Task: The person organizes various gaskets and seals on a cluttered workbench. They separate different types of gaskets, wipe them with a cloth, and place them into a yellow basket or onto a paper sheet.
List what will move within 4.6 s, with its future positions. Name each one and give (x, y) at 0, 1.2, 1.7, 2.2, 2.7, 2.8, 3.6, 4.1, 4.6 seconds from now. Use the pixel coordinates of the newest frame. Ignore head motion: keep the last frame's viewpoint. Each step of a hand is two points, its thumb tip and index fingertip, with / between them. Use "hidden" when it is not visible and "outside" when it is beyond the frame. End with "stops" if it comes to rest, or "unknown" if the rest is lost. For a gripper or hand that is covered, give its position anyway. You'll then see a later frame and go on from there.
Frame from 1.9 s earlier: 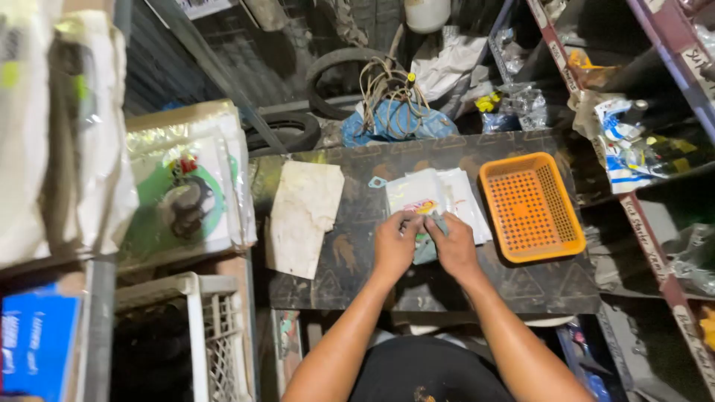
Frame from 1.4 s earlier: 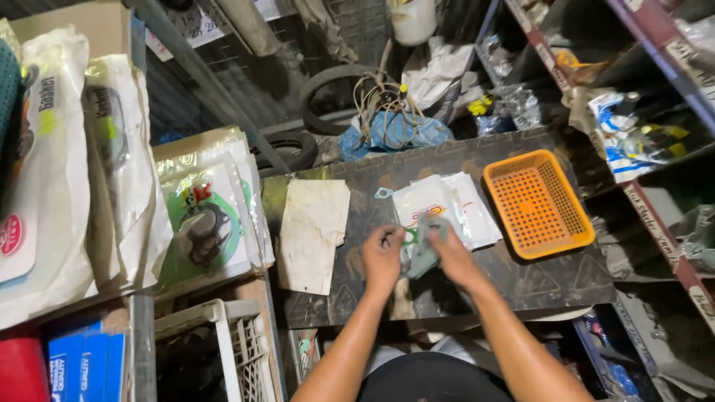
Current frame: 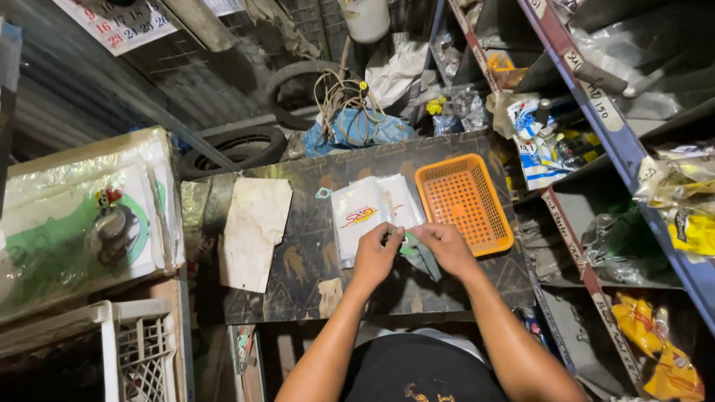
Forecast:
grey-green cloth: (423, 257) (424, 233) (426, 216) (426, 232) (447, 229) (449, 228) (440, 230) (433, 227) (451, 226)
small green gasket: (407, 245) (416, 212) (415, 205) (422, 204) (439, 203) (441, 203) (431, 210) (418, 201) (443, 198)
left hand: (400, 231)/(399, 240) (412, 209)/(411, 205) (407, 204)/(408, 202) (416, 204)/(416, 203) (429, 207)/(430, 212) (429, 208)/(430, 212) (429, 224)/(426, 236) (413, 215)/(412, 225) (402, 215)/(404, 213)
right hand: (418, 234)/(413, 241) (425, 211)/(423, 208) (436, 202)/(439, 194) (429, 205)/(423, 206) (446, 204)/(442, 208) (448, 202)/(444, 206) (439, 204)/(440, 202) (428, 205)/(428, 205) (452, 203)/(451, 203)

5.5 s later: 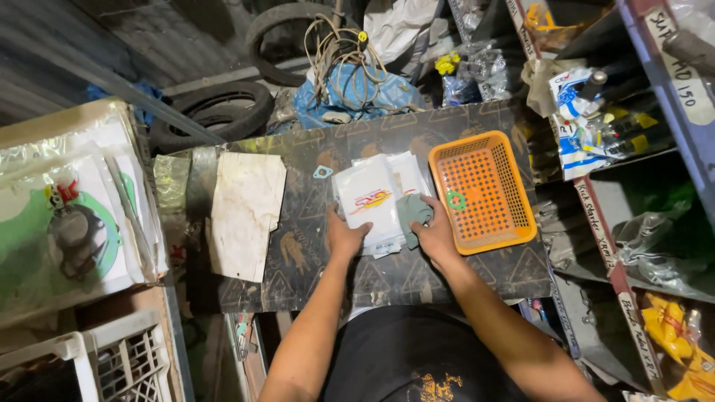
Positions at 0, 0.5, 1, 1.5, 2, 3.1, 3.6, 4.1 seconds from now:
grey-green cloth: (412, 214) (412, 215) (467, 179) (452, 197) (455, 189) (459, 188) (513, 183) (483, 158)
white GRS gasket kit packet: (370, 201) (402, 188) (424, 174) (406, 174) (427, 153) (428, 145) (445, 144) (467, 153)
left hand: (370, 226)/(335, 205) (385, 220)/(387, 188) (401, 211)/(397, 175) (334, 192)/(391, 162) (395, 181)/(411, 165) (414, 179)/(442, 174) (404, 168)/(415, 147) (423, 179)/(424, 159)
right hand: (410, 225)/(424, 196) (408, 216)/(412, 206) (467, 189)/(461, 174) (435, 190)/(447, 189) (447, 184)/(455, 181) (456, 224)/(429, 184) (516, 182)/(551, 165) (468, 191)/(483, 153)

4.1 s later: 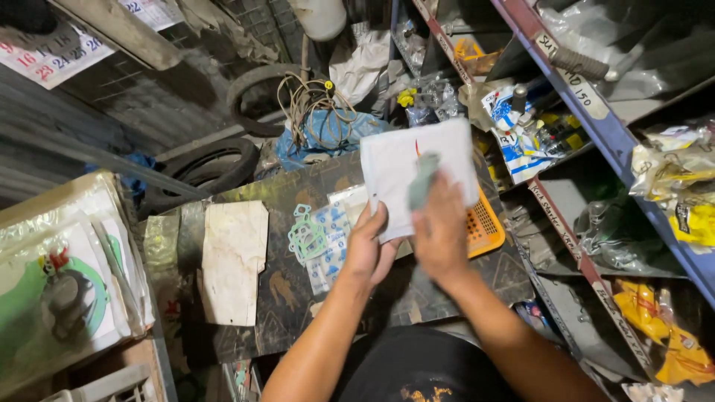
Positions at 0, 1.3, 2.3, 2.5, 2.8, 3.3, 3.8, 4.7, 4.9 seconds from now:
grey-green cloth: (423, 181) (436, 193) (409, 220) (396, 216) (393, 223) (383, 200) (380, 201) (374, 202) (456, 169)
white GRS gasket kit packet: (418, 176) (414, 240) (416, 208) (444, 195) (452, 192) (442, 207) (433, 213) (415, 189) (401, 195)
left hand: (380, 206)/(382, 186) (417, 258)/(404, 238) (403, 215)/(404, 167) (378, 195)/(401, 186) (368, 199)/(393, 202) (383, 205)/(396, 192) (385, 183)/(401, 196) (346, 194)/(377, 188) (344, 191)/(375, 185)
right hand: (413, 213)/(425, 176) (442, 209)/(438, 177) (394, 244)/(400, 224) (388, 238)/(390, 236) (397, 242)/(392, 220) (394, 225)/(381, 200) (447, 194)/(441, 165) (382, 234)/(376, 208) (450, 188)/(458, 161)

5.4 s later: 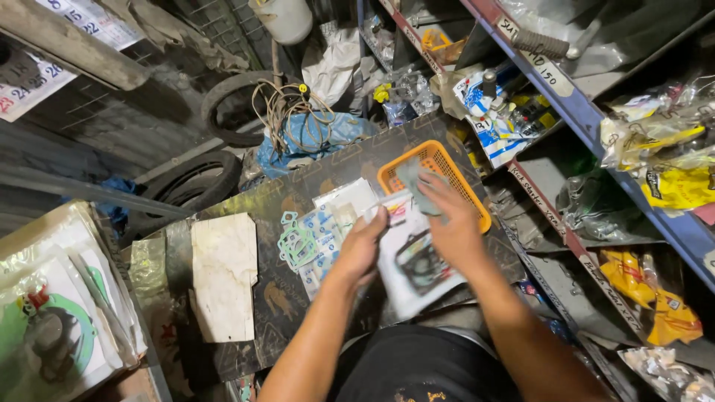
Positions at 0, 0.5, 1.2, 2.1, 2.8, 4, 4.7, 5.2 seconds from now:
grey-green cloth: (418, 184) (407, 194) (469, 221) (409, 219) (364, 254) (370, 269) (384, 256) (398, 261)
white GRS gasket kit packet: (413, 252) (397, 223) (417, 229) (438, 199) stops
bunch of green and dark cylinder gaskets: (296, 243) (296, 243) (296, 243) (296, 243) (279, 255) (333, 257) (348, 265) (350, 265)
clear packet with blue print: (321, 250) (321, 250) (321, 250) (321, 250) (321, 250) (329, 237) (338, 238) (337, 240)
left hand: (381, 209)/(390, 214) (349, 207)/(384, 200) (396, 241)/(392, 243) (336, 248)/(339, 245) (308, 268)/(281, 269) (349, 257)/(328, 252) (366, 275)/(358, 261) (376, 272)/(356, 256)
right hand: (428, 210)/(417, 185) (401, 236)/(406, 190) (450, 218)/(455, 217) (407, 221)/(410, 209) (366, 255)/(361, 241) (371, 263)/(366, 257) (388, 252)/(385, 246) (401, 258)/(397, 252)

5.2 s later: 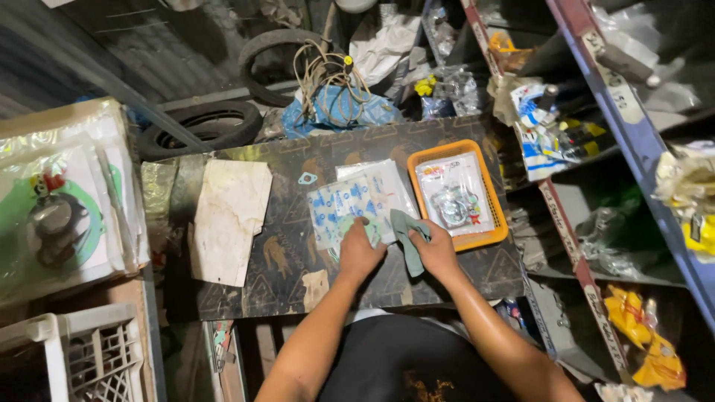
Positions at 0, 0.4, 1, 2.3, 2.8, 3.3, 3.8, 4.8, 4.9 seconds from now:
grey-green cloth: (408, 237) (410, 253) (396, 263) (354, 237) (331, 230) (344, 233) (339, 231) (328, 232) (330, 236)
bunch of green and dark cylinder gaskets: (360, 229) (349, 240) (345, 248) (310, 241) (304, 246) (308, 257) (301, 261) (292, 253) (290, 246)
left hand: (382, 243)/(366, 223) (372, 253)/(360, 229) (367, 250)/(357, 229) (294, 227)/(295, 221) (307, 237)/(303, 222) (316, 237)/(322, 224) (295, 242)/(289, 242) (295, 231)/(290, 250) (288, 222)/(286, 242)
right hand: (411, 234)/(408, 228) (412, 248)/(409, 243) (400, 258)/(397, 251) (350, 232)/(360, 227) (331, 235)/(340, 226) (327, 236)/(339, 248) (326, 242)/(334, 247) (312, 237)/(320, 244) (319, 235)/(323, 241)

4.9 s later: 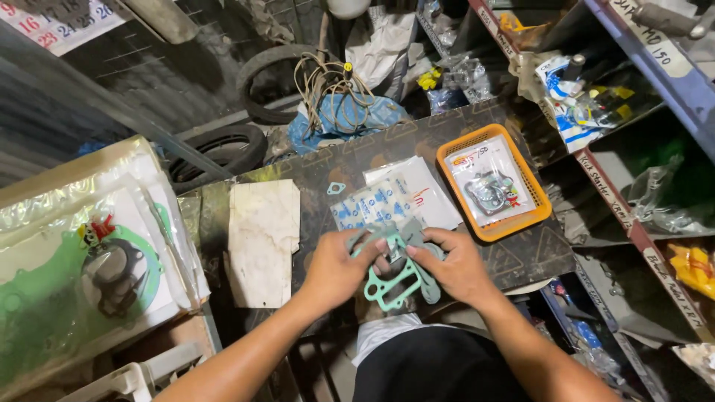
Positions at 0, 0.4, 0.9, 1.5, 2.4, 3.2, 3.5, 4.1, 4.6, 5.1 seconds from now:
grey-green cloth: (419, 250) (424, 255) (408, 253) (430, 233) (413, 260) (412, 258) (420, 230) (406, 251) (404, 252) (419, 229)
bunch of green and dark cylinder gaskets: (390, 268) (377, 250) (368, 267) (358, 238) (363, 236) (366, 233) (354, 219) (380, 226) (377, 220) (385, 237)
left hand: (379, 243)/(382, 264) (369, 227)/(374, 248) (364, 231)/(361, 242) (353, 217)/(348, 223) (352, 214)/(353, 214) (357, 213)/(347, 230) (342, 199)/(335, 220) (367, 226)/(354, 244) (361, 222)/(354, 232) (368, 235)/(358, 244)
right hand: (407, 251)/(412, 257) (403, 237)/(409, 241) (391, 251)/(394, 251) (422, 217)/(427, 224) (402, 222)/(395, 221) (408, 215)/(402, 224) (433, 198)/(414, 205) (412, 204)/(399, 228) (401, 222)/(394, 231) (430, 213)/(419, 205)

